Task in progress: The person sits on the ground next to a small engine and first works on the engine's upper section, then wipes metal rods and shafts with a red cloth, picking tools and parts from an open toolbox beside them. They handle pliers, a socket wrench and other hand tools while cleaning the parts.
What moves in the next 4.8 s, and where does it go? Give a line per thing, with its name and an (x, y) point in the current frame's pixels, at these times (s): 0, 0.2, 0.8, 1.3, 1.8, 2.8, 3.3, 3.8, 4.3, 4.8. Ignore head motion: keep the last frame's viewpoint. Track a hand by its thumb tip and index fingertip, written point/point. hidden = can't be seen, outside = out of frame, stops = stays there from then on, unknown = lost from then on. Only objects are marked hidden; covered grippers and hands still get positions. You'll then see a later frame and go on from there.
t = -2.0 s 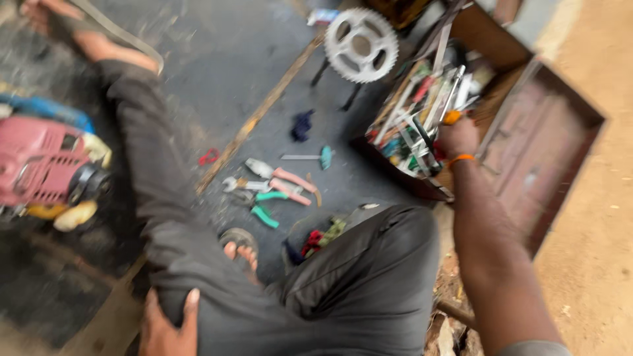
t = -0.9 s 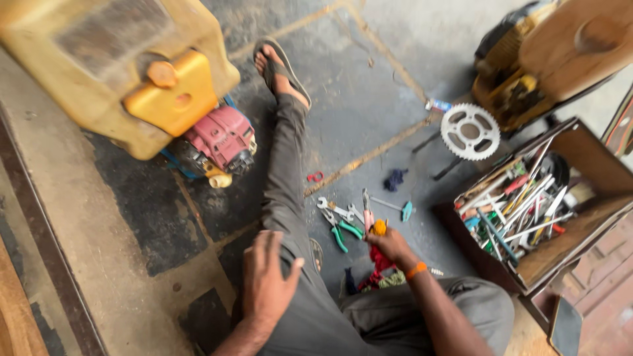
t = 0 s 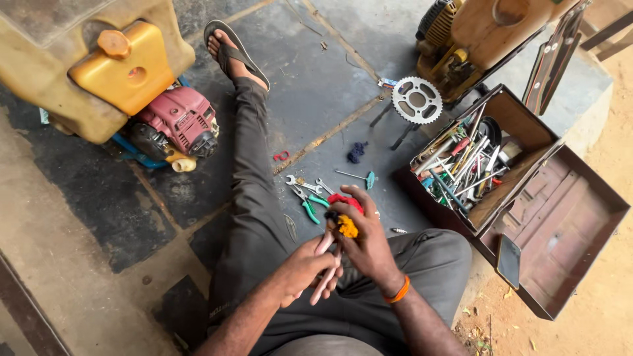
red and orange cleaning cloth: (345, 215) (381, 198) (383, 203) (342, 241) (361, 224) (384, 260) (335, 234) (316, 269) (341, 276) (437, 226)
pink-handled pliers: (327, 259) (338, 263) (338, 247) (334, 261) (341, 252) (329, 234) (336, 216) (325, 211) (335, 205) (449, 186)
left hand: (336, 260)/(344, 251) (333, 276)/(350, 259) (324, 266)/(329, 227) (332, 266)/(326, 214) (335, 266)/(326, 216) (328, 239)/(336, 230) (318, 224)/(340, 228) (314, 212)/(328, 208) (326, 221)/(330, 210) (251, 213)/(240, 202)
right hand: (345, 229)/(341, 203) (376, 201)/(376, 181) (376, 210)/(378, 192) (351, 240)/(347, 217) (360, 226)/(361, 206) (407, 225)/(377, 225) (344, 251)/(334, 230) (329, 279)/(323, 264) (323, 256)/(341, 223) (447, 203)/(439, 199)

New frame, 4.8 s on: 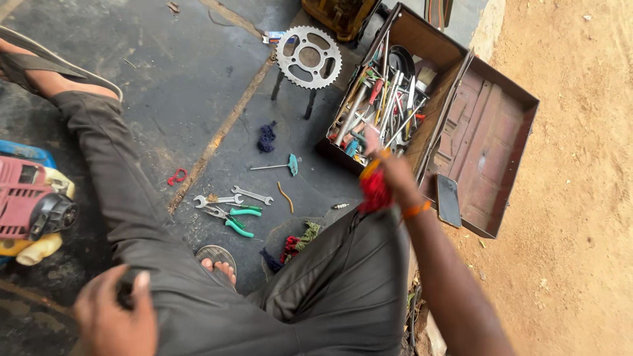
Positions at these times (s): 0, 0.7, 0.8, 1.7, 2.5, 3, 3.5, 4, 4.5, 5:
red and orange cleaning cloth: (374, 185) (331, 171) (323, 169) (277, 246) (263, 271) (275, 278) (332, 217) (313, 227) (323, 274) (391, 164)
pink-handled pliers: (373, 141) (400, 128) stops
teal T-handle wrench: (281, 166) (277, 167) (275, 168) (226, 248) (249, 251) (256, 262) (265, 274) (263, 270) (277, 261) (387, 138)
left hand: (152, 280)/(131, 272) (152, 286)/(110, 299) (154, 286)/(113, 299) (235, 253)/(238, 237) (242, 251)/(262, 240) (240, 270)/(267, 254) (263, 288)/(272, 283) (256, 287)/(262, 285) (259, 276)/(264, 272) (174, 271)/(137, 259)
right hand: (376, 159)/(368, 155) (292, 167)/(292, 160) (286, 173)/(289, 166) (278, 210)/(260, 229) (263, 280)/(261, 250) (276, 296)/(265, 251) (321, 200)/(320, 208) (316, 203)/(305, 208) (299, 269)/(288, 255) (387, 129)/(400, 130)

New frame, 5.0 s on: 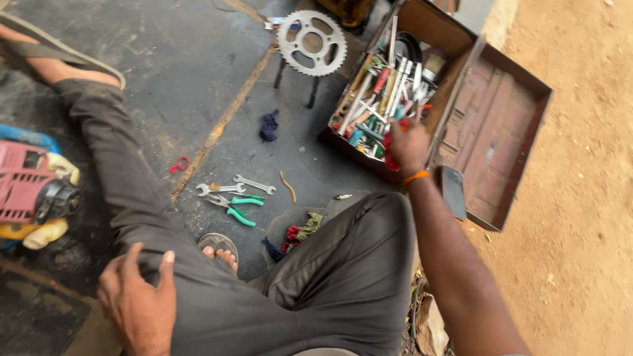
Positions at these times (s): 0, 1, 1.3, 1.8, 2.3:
red and orange cleaning cloth: (394, 153) (271, 191) (274, 208) (291, 211) (330, 181)
silver open-ended spanner: (255, 185) (260, 184) (253, 182) (254, 225) (279, 216)
left hand: (173, 256)/(136, 243) (175, 258)/(115, 261) (175, 250)/(130, 237) (258, 230)/(271, 224) (276, 226)/(291, 226)
right hand: (390, 117)/(404, 119) (272, 193)/(278, 186) (257, 196)/(259, 200) (305, 184)/(291, 181) (335, 156)/(326, 155)

